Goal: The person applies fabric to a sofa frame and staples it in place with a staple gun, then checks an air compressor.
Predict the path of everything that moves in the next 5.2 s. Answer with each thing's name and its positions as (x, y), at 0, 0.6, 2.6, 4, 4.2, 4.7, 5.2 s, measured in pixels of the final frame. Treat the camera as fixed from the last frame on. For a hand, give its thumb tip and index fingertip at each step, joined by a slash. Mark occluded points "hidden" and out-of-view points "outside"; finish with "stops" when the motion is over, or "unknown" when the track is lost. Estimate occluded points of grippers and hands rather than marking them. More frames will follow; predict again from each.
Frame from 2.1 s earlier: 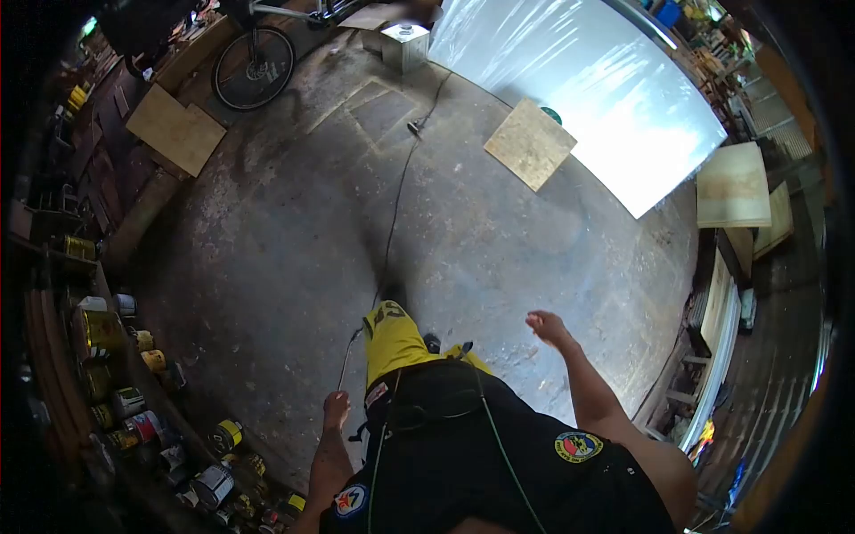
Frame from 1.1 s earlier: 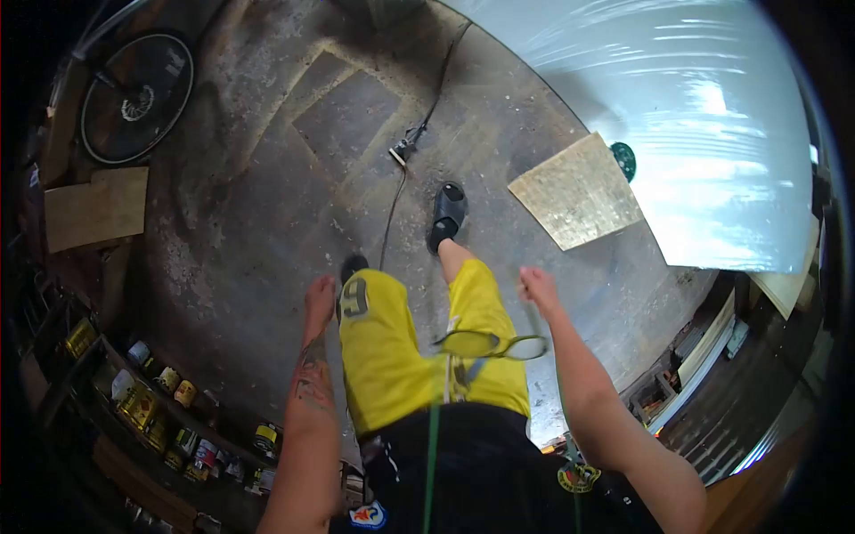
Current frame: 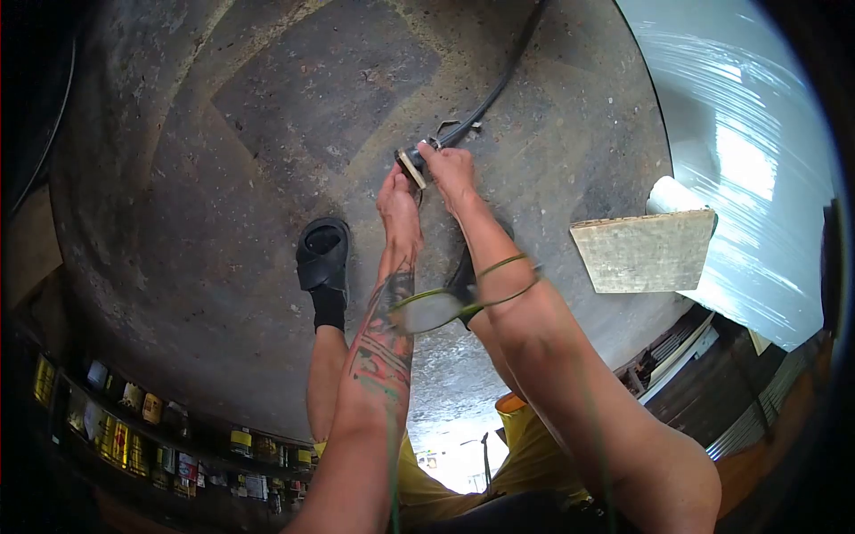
left hand: (401, 174)/(405, 162) (311, 316)/(294, 291) (699, 372)/(697, 368) (774, 283)/(773, 280) (781, 265)/(779, 263) unknown
right hand: (420, 148)/(427, 164) (533, 321)/(523, 329) (637, 418)/(635, 419) (790, 291)/(788, 292) (805, 266)/(804, 266) (794, 257)/(793, 259) (812, 221)/(812, 223)

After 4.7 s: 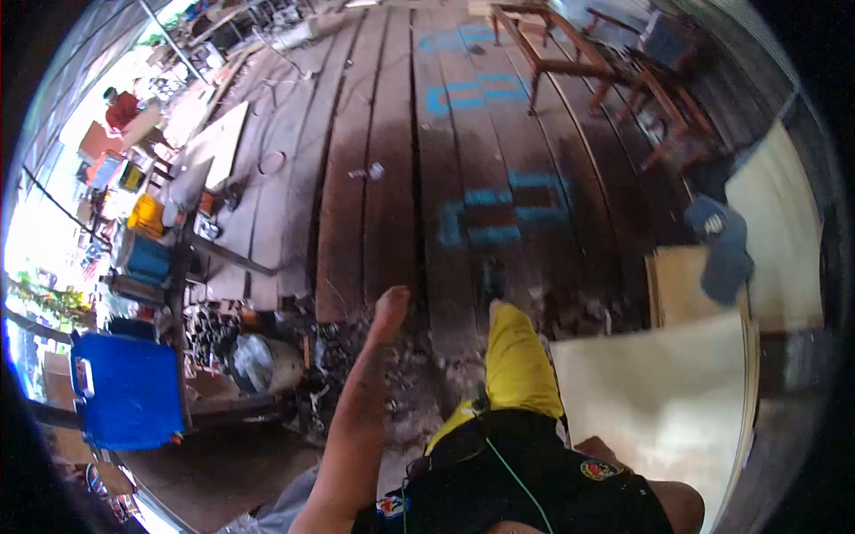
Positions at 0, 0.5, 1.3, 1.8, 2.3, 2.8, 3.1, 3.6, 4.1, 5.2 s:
left hand: (407, 296)/(405, 290) (402, 268)/(401, 268) (365, 45)/(366, 46) (381, 75)/(382, 77) (339, 40)/(338, 40) (328, 15)/(329, 17) (323, 21)/(325, 25) (312, 24)/(313, 28) (264, 35)/(266, 38) (285, 9)/(286, 12)
right hand: (572, 444)/(577, 449) (578, 219)/(581, 227) (508, 64)/(511, 68) outside/(449, 4) (407, 3)/(409, 5) outside outside outside (315, 0)/(318, 1) (290, 11)/(293, 13)

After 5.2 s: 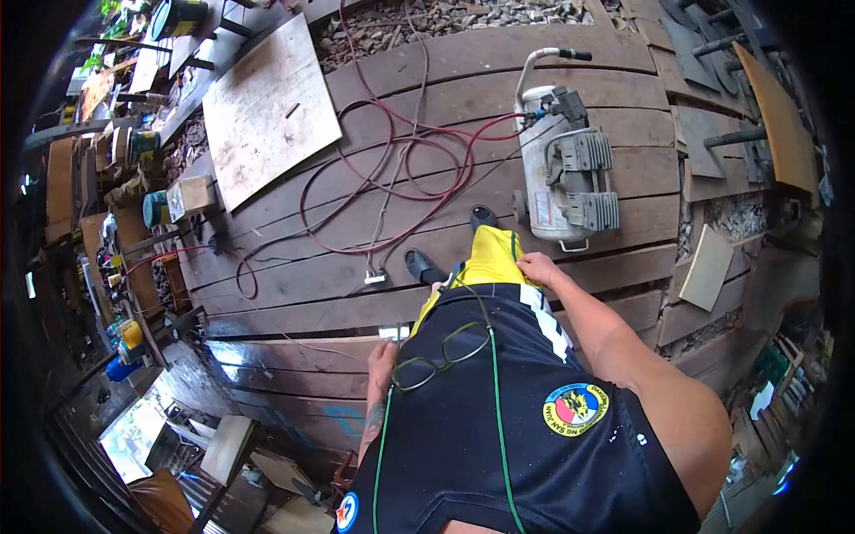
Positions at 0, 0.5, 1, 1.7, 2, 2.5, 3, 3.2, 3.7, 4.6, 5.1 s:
left hand: (391, 343)/(394, 338) (400, 384)/(404, 381) (409, 393)/(412, 389) (419, 412)/(423, 406) (425, 432)/(430, 423) (411, 410)/(414, 404) (387, 330)/(390, 325) (393, 331)/(396, 328) (383, 291)/(385, 291) (378, 280)/(377, 278) (374, 287)/(376, 285)
right hand: (518, 264)/(518, 264) (550, 356)/(551, 351) (539, 389)/(547, 374) (538, 393)/(533, 385) (533, 401)/(536, 391) (522, 316)/(524, 318) (484, 294)/(493, 290) (469, 279)/(476, 271) (392, 256)/(388, 251) (381, 272)/(377, 272) (372, 277)/(371, 274)

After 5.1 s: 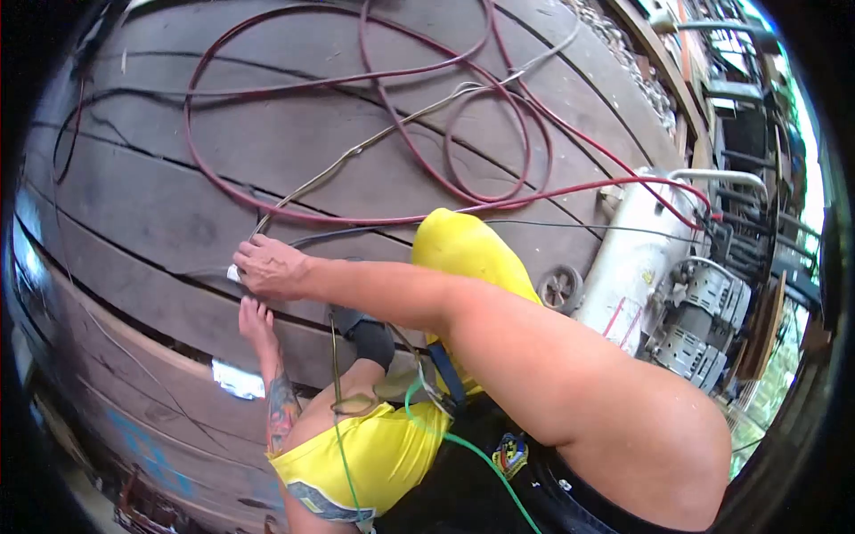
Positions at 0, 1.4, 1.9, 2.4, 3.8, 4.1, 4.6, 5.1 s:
white power strip: (238, 274) (228, 313) (228, 313) hidden hidden hidden hidden hidden
left hand: (246, 298)/(248, 291) (424, 492)/(425, 462) outside/(170, 526) unknown
right hand: (262, 285)/(260, 277) (543, 349)/(534, 324) (699, 450)/(685, 448) (762, 287)/(746, 291) (714, 16)/(713, 17) unknown

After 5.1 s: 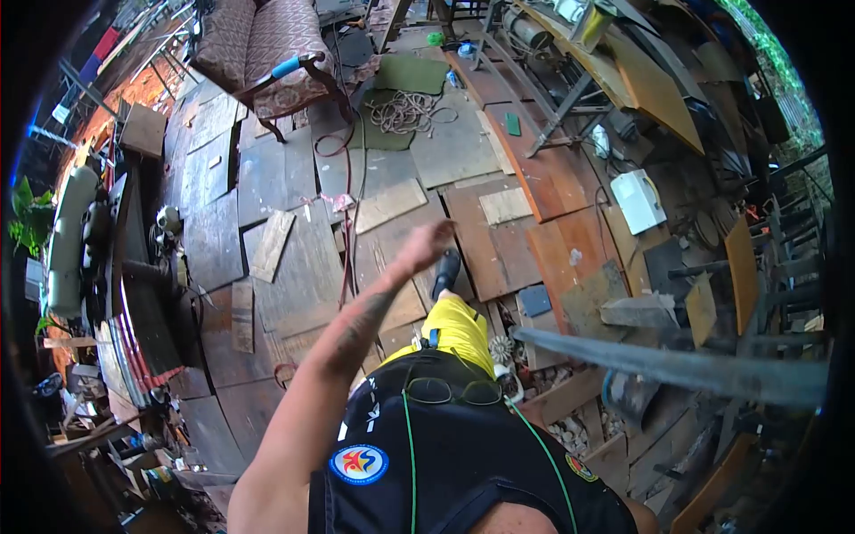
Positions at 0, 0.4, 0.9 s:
left hand: (446, 239)/(449, 228) (353, 218)/(352, 223) (345, 227)/(347, 227)
right hand: (513, 408)/(511, 413) (529, 241)/(530, 248) (446, 60)/(446, 65)

